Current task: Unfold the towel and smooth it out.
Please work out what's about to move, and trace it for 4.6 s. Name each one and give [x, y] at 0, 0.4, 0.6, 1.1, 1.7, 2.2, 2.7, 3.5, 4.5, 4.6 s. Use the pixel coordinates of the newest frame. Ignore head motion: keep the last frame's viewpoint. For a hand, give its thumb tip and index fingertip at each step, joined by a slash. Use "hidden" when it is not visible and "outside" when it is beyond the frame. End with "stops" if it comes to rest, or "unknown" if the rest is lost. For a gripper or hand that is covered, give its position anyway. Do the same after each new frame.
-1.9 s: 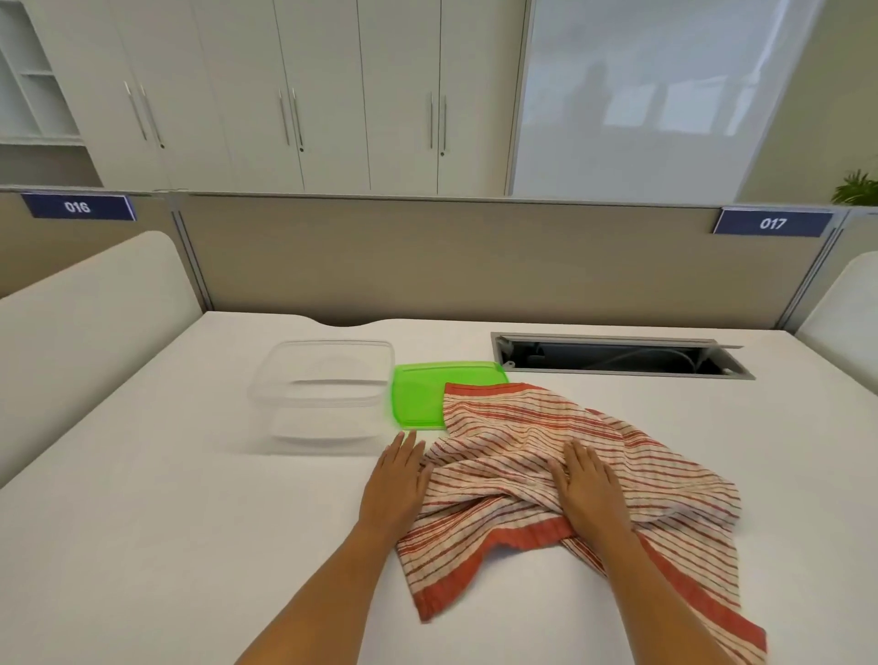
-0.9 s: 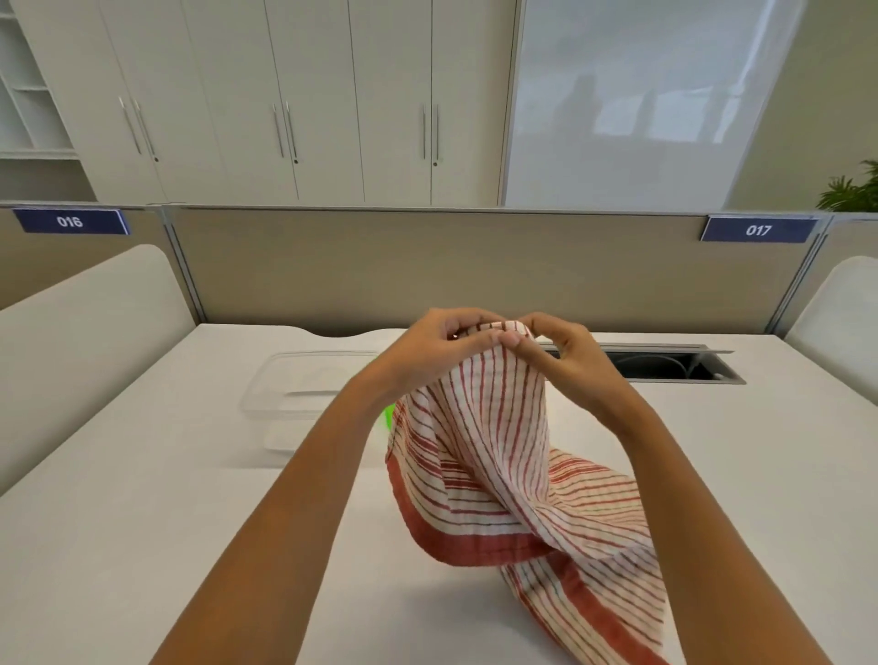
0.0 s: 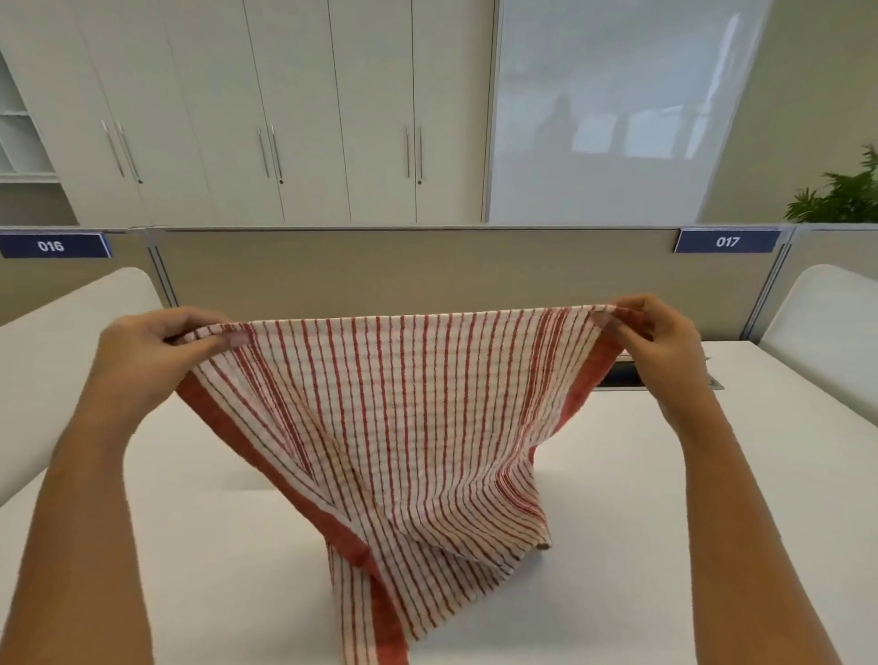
red and white striped towel: [418, 439] [437, 459] [450, 463] [458, 483] [453, 490] [458, 491] [435, 459] [476, 406] [513, 432] [514, 431]
left hand: [246, 333]/[236, 320] [265, 362]/[254, 345] [337, 331]/[325, 315] [425, 325]/[436, 295] [429, 307]/[445, 299] [460, 306]/[458, 293] [359, 247]/[367, 239] [350, 187]/[366, 181] [461, 401]/[469, 387] [442, 423]/[456, 410]
right hand: [599, 317]/[600, 314] [596, 311]/[600, 307] [555, 310]/[560, 305] [457, 330]/[445, 308] [448, 320]/[449, 308] [458, 315]/[455, 306] [495, 366]/[486, 345] [589, 214]/[608, 165] [592, 156]/[587, 155] [625, 158]/[617, 160]

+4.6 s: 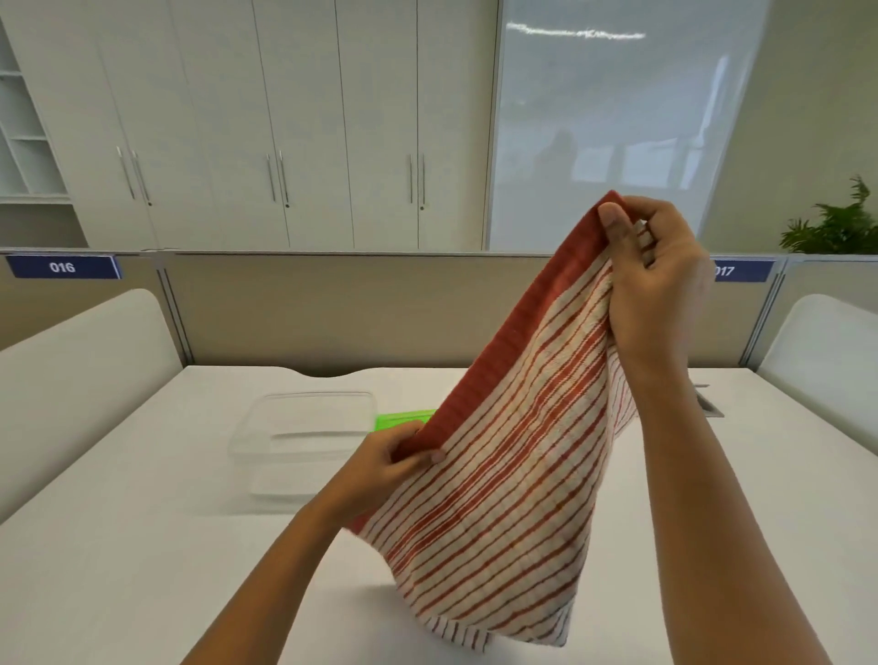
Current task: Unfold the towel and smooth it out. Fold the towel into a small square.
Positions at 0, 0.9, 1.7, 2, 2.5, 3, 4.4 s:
red and white striped towel: [514, 459] [502, 423] [480, 591] [481, 586] [477, 585] [411, 592] [407, 583]
left hand: [443, 449]/[457, 436] [292, 372]/[300, 363] [324, 509]/[320, 503] [327, 510]/[332, 502] [333, 515]/[337, 495] [331, 513]/[337, 496] [338, 516]/[341, 499]
right hand: [619, 200]/[612, 200] [700, 331]/[693, 322] [610, 519]/[611, 524] [626, 507]/[626, 512] [576, 465]/[576, 464] [409, 486]/[413, 477] [316, 578]/[327, 531]

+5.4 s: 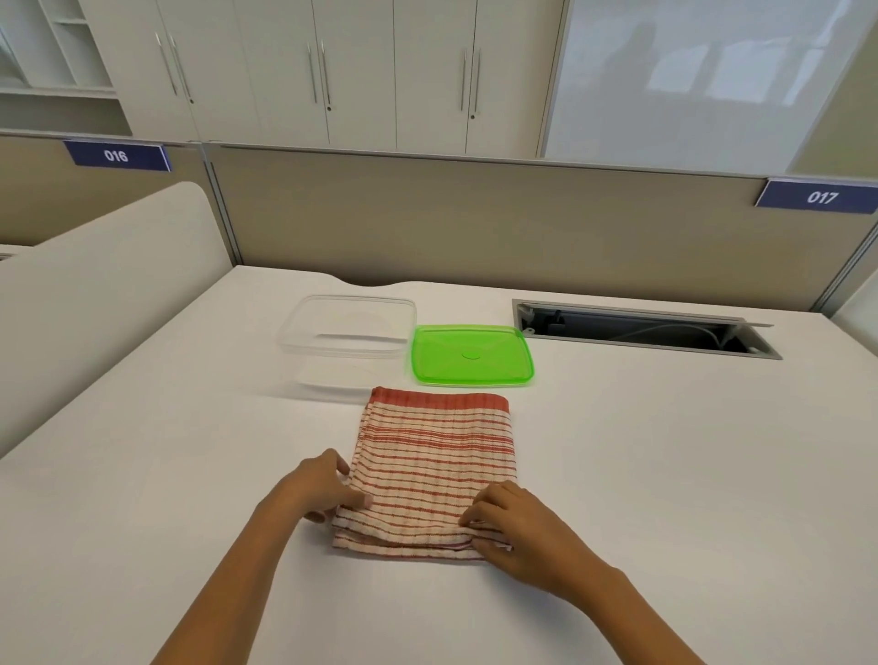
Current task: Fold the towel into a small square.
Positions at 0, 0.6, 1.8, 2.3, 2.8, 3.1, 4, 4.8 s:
red and white striped towel: [432, 470] [434, 486] [431, 474] [436, 480] [445, 471] [489, 418] [490, 435] [494, 459]
left hand: [372, 500]/[347, 474] [364, 538]/[363, 472] [376, 387]/[379, 381] [380, 412]/[364, 419] [402, 391]/[397, 383] [416, 355]/[416, 337] [424, 377]/[418, 360] [419, 441]/[426, 427]
right hand: [465, 539]/[455, 512] [490, 550]/[479, 533] [488, 482]/[474, 475] [499, 442]/[518, 422] [498, 411]/[492, 401] [550, 347]/[542, 332] [549, 374]/[545, 363] [576, 441]/[574, 434]

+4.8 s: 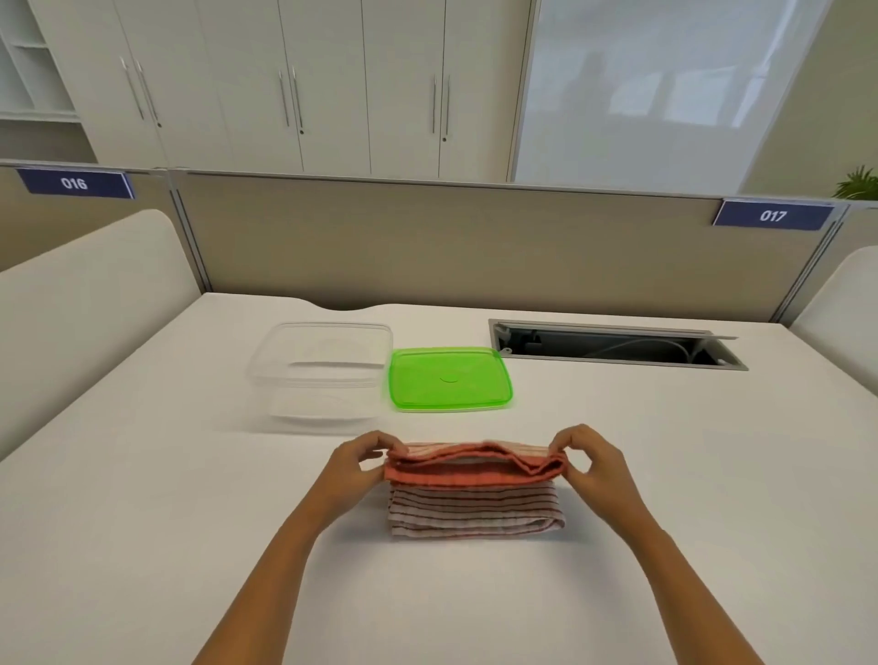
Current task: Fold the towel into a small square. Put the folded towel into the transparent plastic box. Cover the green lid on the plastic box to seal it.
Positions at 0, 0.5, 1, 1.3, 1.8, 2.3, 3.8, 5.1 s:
red and white striped towel: [475, 487] [475, 490] [475, 491] [473, 493] [469, 474] [384, 354] [338, 365] [308, 348]
green plastic lid: [450, 378] [450, 378] [450, 378] [450, 378] [450, 378] [450, 378] [424, 341] [390, 271]
left hand: [397, 472]/[404, 458] [358, 494]/[406, 489] [454, 467]/[443, 435] [399, 469]/[358, 446] [399, 454]/[390, 451] [313, 335]/[303, 327] [300, 346]/[301, 347] [367, 341]/[367, 331]
right hand: [556, 464]/[553, 458] [589, 507]/[557, 496] [486, 471]/[492, 437] [540, 476]/[571, 453] [520, 456]/[525, 451] [444, 351]/[439, 345] [436, 376]/[433, 369] [420, 289]/[412, 272]

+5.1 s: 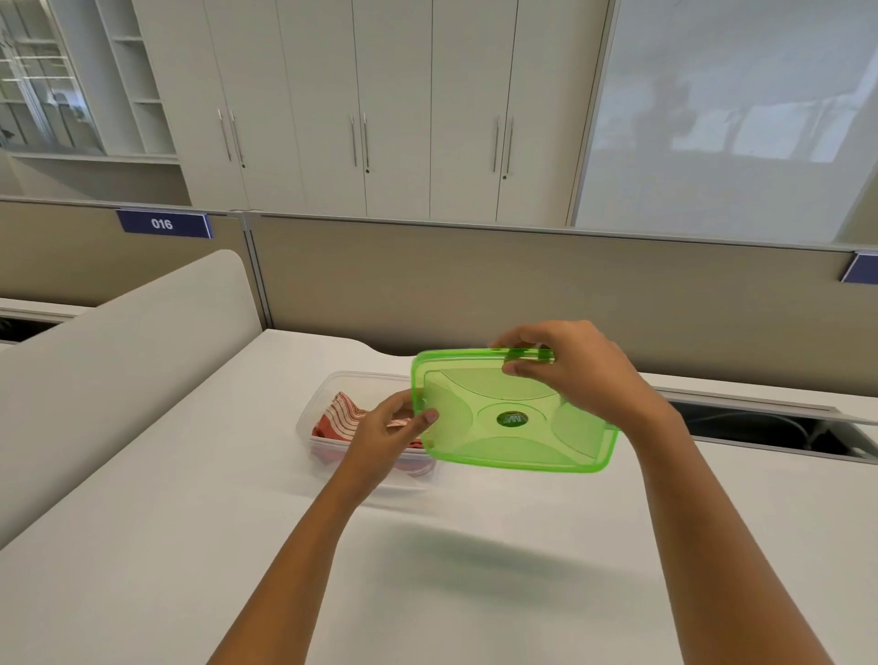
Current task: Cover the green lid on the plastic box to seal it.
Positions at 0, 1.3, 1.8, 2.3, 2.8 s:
green plastic lid: [512, 411] [375, 405] stops
left hand: [431, 412]/[431, 399] [319, 379]/[320, 386] stops
right hand: [500, 363]/[490, 342] [451, 393]/[462, 391] [455, 385]/[453, 398] stops

